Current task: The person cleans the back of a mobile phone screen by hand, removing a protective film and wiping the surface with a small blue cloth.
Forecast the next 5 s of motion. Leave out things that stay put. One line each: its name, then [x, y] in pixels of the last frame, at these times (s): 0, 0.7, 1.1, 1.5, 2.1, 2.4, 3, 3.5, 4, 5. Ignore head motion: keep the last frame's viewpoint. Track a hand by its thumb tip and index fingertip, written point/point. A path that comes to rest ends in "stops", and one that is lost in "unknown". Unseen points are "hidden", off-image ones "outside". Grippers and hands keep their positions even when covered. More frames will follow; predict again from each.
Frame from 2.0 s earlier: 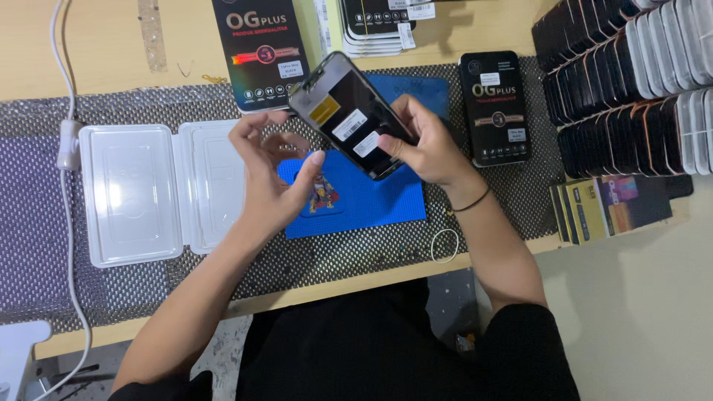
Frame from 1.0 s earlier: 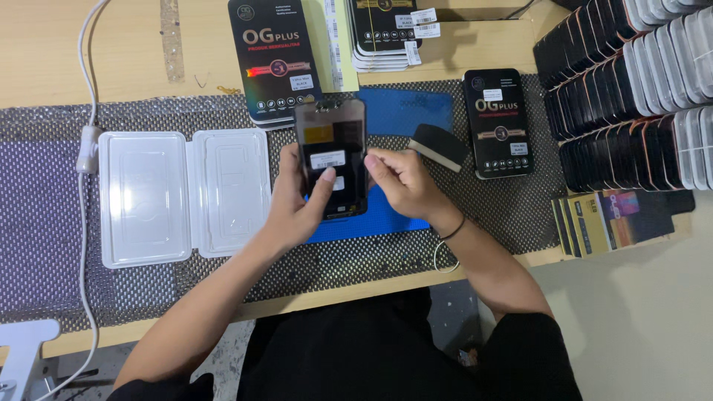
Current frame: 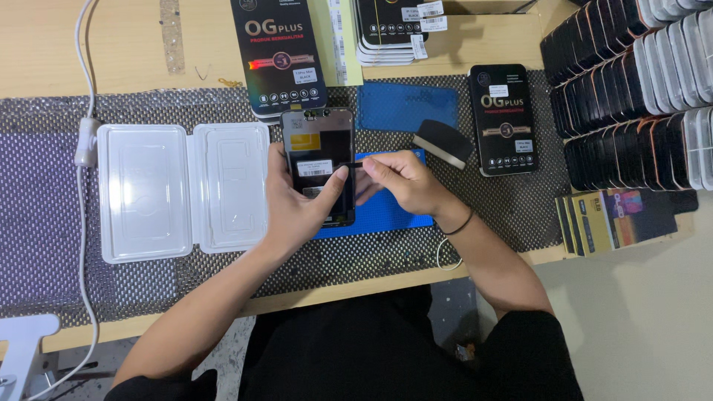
black phone screen panel: [320, 167] [337, 171] [334, 171] [342, 174] [356, 193] [355, 193] [355, 201] [357, 201] [357, 202] [357, 162]
left hand: [343, 167]/[307, 152] [349, 186]/[324, 147] [345, 178]/[319, 146] [343, 192]/[323, 151] [351, 221]/[335, 176] [352, 221]/[334, 177] [351, 234]/[333, 193] [347, 271]/[343, 191] [348, 273]/[344, 188] [367, 206]/[371, 156]
right hand: [367, 164]/[344, 176] [359, 166]/[367, 186] [358, 168]/[365, 187] [366, 173]/[378, 186] [379, 194]/[396, 211] [379, 192]/[394, 211] [378, 202]/[391, 214] [369, 197]/[375, 209] [367, 201]/[370, 210] [361, 180]/[366, 166]

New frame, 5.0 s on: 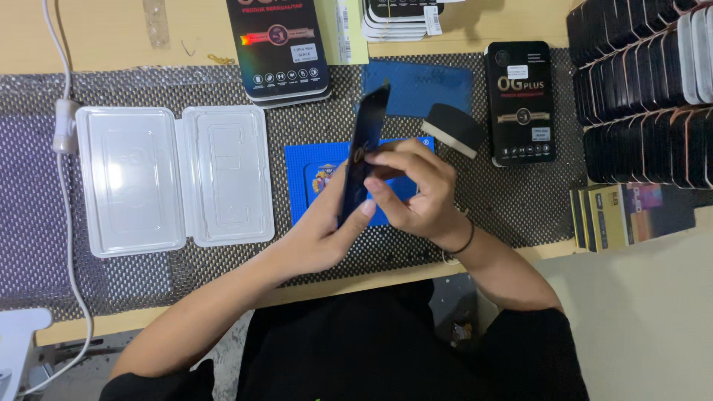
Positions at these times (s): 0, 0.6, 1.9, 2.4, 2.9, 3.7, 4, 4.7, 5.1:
black phone screen panel: [363, 156] [356, 159] [365, 128] [372, 132] [377, 130] [360, 167] [352, 175] [349, 181] [347, 183]
white plastic clamshell case: [180, 178] [180, 178] [180, 178] [177, 181] [201, 201] [326, 209] [322, 212] stops
left hand: [373, 204]/[378, 148] [349, 196]/[365, 174] [290, 131]/[296, 125] [230, 134]/[216, 110] [233, 137]/[229, 126] [290, 140]/[300, 133] [295, 129]/[303, 132] [307, 147]/[306, 134] [313, 151]/[311, 131]
right hand: [367, 177]/[373, 161] [403, 147]/[396, 132] [399, 124]/[391, 102] [402, 120]/[391, 96] [414, 118]/[399, 97] [380, 146]/[370, 127] [370, 156]/[359, 138] [365, 163]/[355, 143] [359, 171]/[355, 138]

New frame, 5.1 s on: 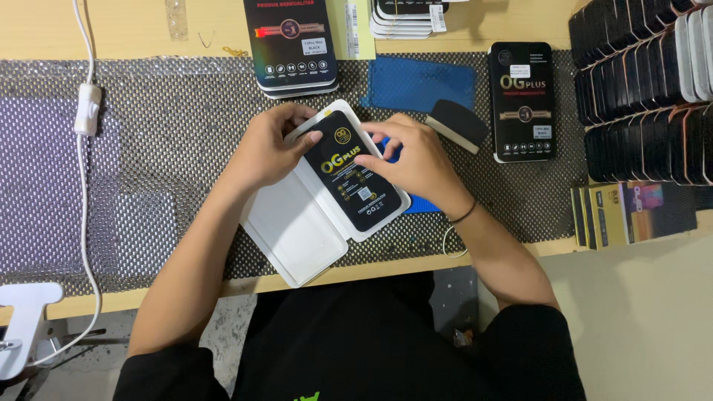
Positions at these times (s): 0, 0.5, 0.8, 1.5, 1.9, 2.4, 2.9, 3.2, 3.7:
black phone screen panel: [351, 170] [361, 188] [343, 152] [338, 142] [369, 161] [377, 160] stops
white plastic clamshell case: [323, 197] [327, 209] [320, 182] [316, 173] [337, 185] [340, 184] [341, 178] stops
translucent blue protective film: [421, 86] [421, 86] [421, 86] [421, 86] [421, 86] [421, 86] [421, 86] [440, 85] [483, 78]
left hand: [320, 137]/[318, 119] [336, 151]/[339, 130] [313, 124]/[309, 102] [300, 110]/[293, 90] [303, 123]/[298, 106] [285, 138]/[270, 142] [290, 125]/[270, 121] [290, 123]/[272, 121] [301, 108]/[279, 96]
right hand: [363, 158]/[360, 126] [363, 133]/[354, 125] [364, 157]/[349, 132] [383, 165]/[362, 132] [393, 150]/[375, 118] [417, 111]/[420, 104] [434, 93]/[468, 68] [450, 84]/[475, 57] [460, 80]/[494, 37]

